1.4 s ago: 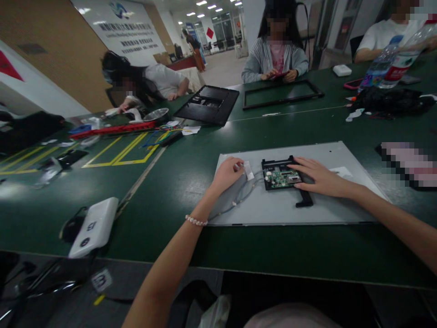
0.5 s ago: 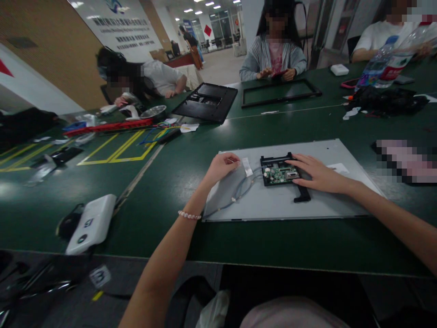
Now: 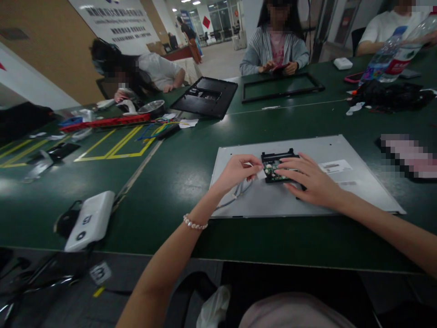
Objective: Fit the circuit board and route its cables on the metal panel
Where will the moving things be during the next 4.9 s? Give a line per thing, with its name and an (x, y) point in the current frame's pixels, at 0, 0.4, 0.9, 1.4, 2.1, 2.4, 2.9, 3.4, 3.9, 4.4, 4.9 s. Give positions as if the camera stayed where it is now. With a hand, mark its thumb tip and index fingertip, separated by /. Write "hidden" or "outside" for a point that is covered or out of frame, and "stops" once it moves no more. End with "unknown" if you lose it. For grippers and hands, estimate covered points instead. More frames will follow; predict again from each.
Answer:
white tape strip: (247, 161) (247, 161) (247, 161) (247, 161) (247, 161) (247, 161) (247, 161) (247, 161) (249, 166) (249, 167) (248, 172)
left hand: (263, 169)/(261, 170) (276, 184)/(276, 183) (274, 179)/(278, 172) (268, 186)/(283, 181) (268, 187)/(282, 182) (268, 186)/(282, 182) (247, 159)/(253, 150) (242, 163)/(240, 149) (241, 165)/(251, 159) (245, 163)/(251, 159) (247, 161)/(248, 162)
right hand: (290, 184)/(276, 174) (284, 193)/(276, 198) (292, 165)/(285, 166) (275, 154)/(270, 157) (273, 154)/(268, 157) (273, 154)/(268, 156) (274, 155)/(269, 155) (285, 141)/(279, 144) stops

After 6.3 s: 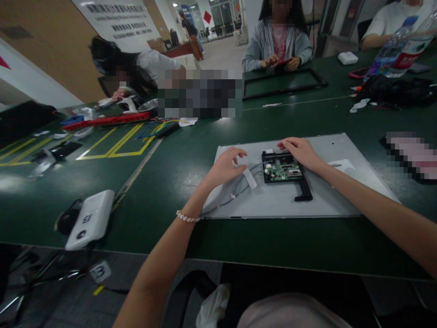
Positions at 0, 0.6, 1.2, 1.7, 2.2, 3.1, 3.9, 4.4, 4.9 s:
grey metal panel: (293, 178) (293, 178) (293, 178) (293, 178) (293, 178) (293, 178) (294, 177) (285, 177) (267, 178)
left hand: (245, 167)/(248, 159) (256, 181)/(255, 171) (257, 181)/(253, 169) (257, 177)/(254, 170) (255, 179)/(255, 170) (254, 180)/(255, 169) (218, 150)/(215, 146) (211, 146)/(210, 143) (206, 143)/(206, 139)
right hand: (283, 142)/(278, 148) (283, 143)/(278, 148) (283, 143)/(278, 149) (283, 143)/(278, 149) (282, 144)/(278, 150) (336, 155)/(331, 142) (354, 145)/(344, 141) (352, 138)/(339, 140) (325, 212)/(300, 184)

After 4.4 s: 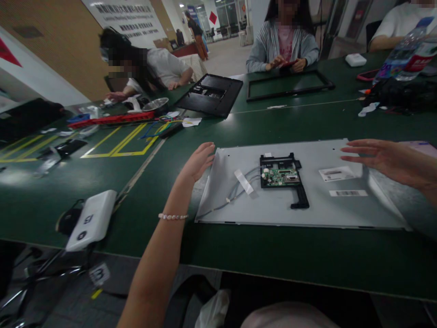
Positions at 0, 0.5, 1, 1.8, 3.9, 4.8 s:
grey metal panel: (292, 183) (273, 183) (254, 181) (202, 177) hidden (200, 174)
green circuit board in black bracket: (279, 173) (279, 173) (279, 173) (199, 164) (188, 153) (188, 153)
white tape strip: (244, 181) (244, 181) (244, 181) (244, 181) (170, 132) hidden
left hand: (215, 147)/(214, 145) (210, 145)/(210, 140) (223, 147)/(221, 139) (208, 155)/(195, 153) (166, 139)/(169, 138) unknown
right hand: (364, 144)/(349, 145) (334, 221)/(307, 190) (298, 222)/(279, 187) (219, 213)/(218, 184) unknown

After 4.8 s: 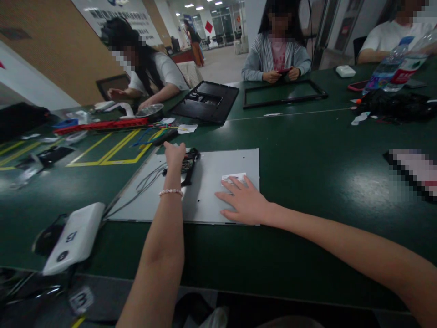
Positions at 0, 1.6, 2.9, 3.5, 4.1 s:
grey metal panel: (198, 186) (243, 194) (284, 196) (296, 198) (298, 197)
green circuit board in black bracket: (188, 162) (188, 162) (188, 162) (188, 162) (266, 171)
grey cable bundle: (145, 183) hidden hidden (230, 193) (246, 212)
right hand: (221, 213)/(217, 194) (293, 226)/(275, 204) (321, 177)/(322, 162) (327, 174)/(327, 163) (327, 174)/(328, 162)

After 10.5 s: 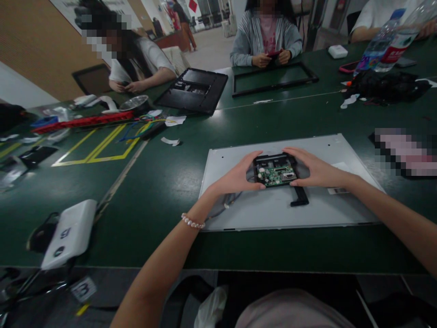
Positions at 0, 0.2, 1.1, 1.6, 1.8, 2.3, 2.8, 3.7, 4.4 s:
green circuit board in black bracket: (276, 171) (277, 172) (277, 181) (279, 179) (278, 177) (277, 177) (275, 177) (278, 178) (279, 177)
left hand: (264, 189)/(264, 151) (263, 192)/(264, 152) (259, 198)/(263, 156) (260, 200)/(263, 155) (262, 199)/(261, 153) (263, 200)/(263, 154) (201, 143)/(193, 130) (178, 142)/(172, 141) (175, 143)/(170, 139)
right hand: (292, 184)/(282, 150) (292, 185)/(281, 150) (290, 188)/(280, 156) (290, 188)/(279, 156) (291, 189)/(280, 156) (290, 189)/(280, 155) (289, 188)/(280, 159) (294, 189)/(282, 162) (294, 188)/(282, 163)

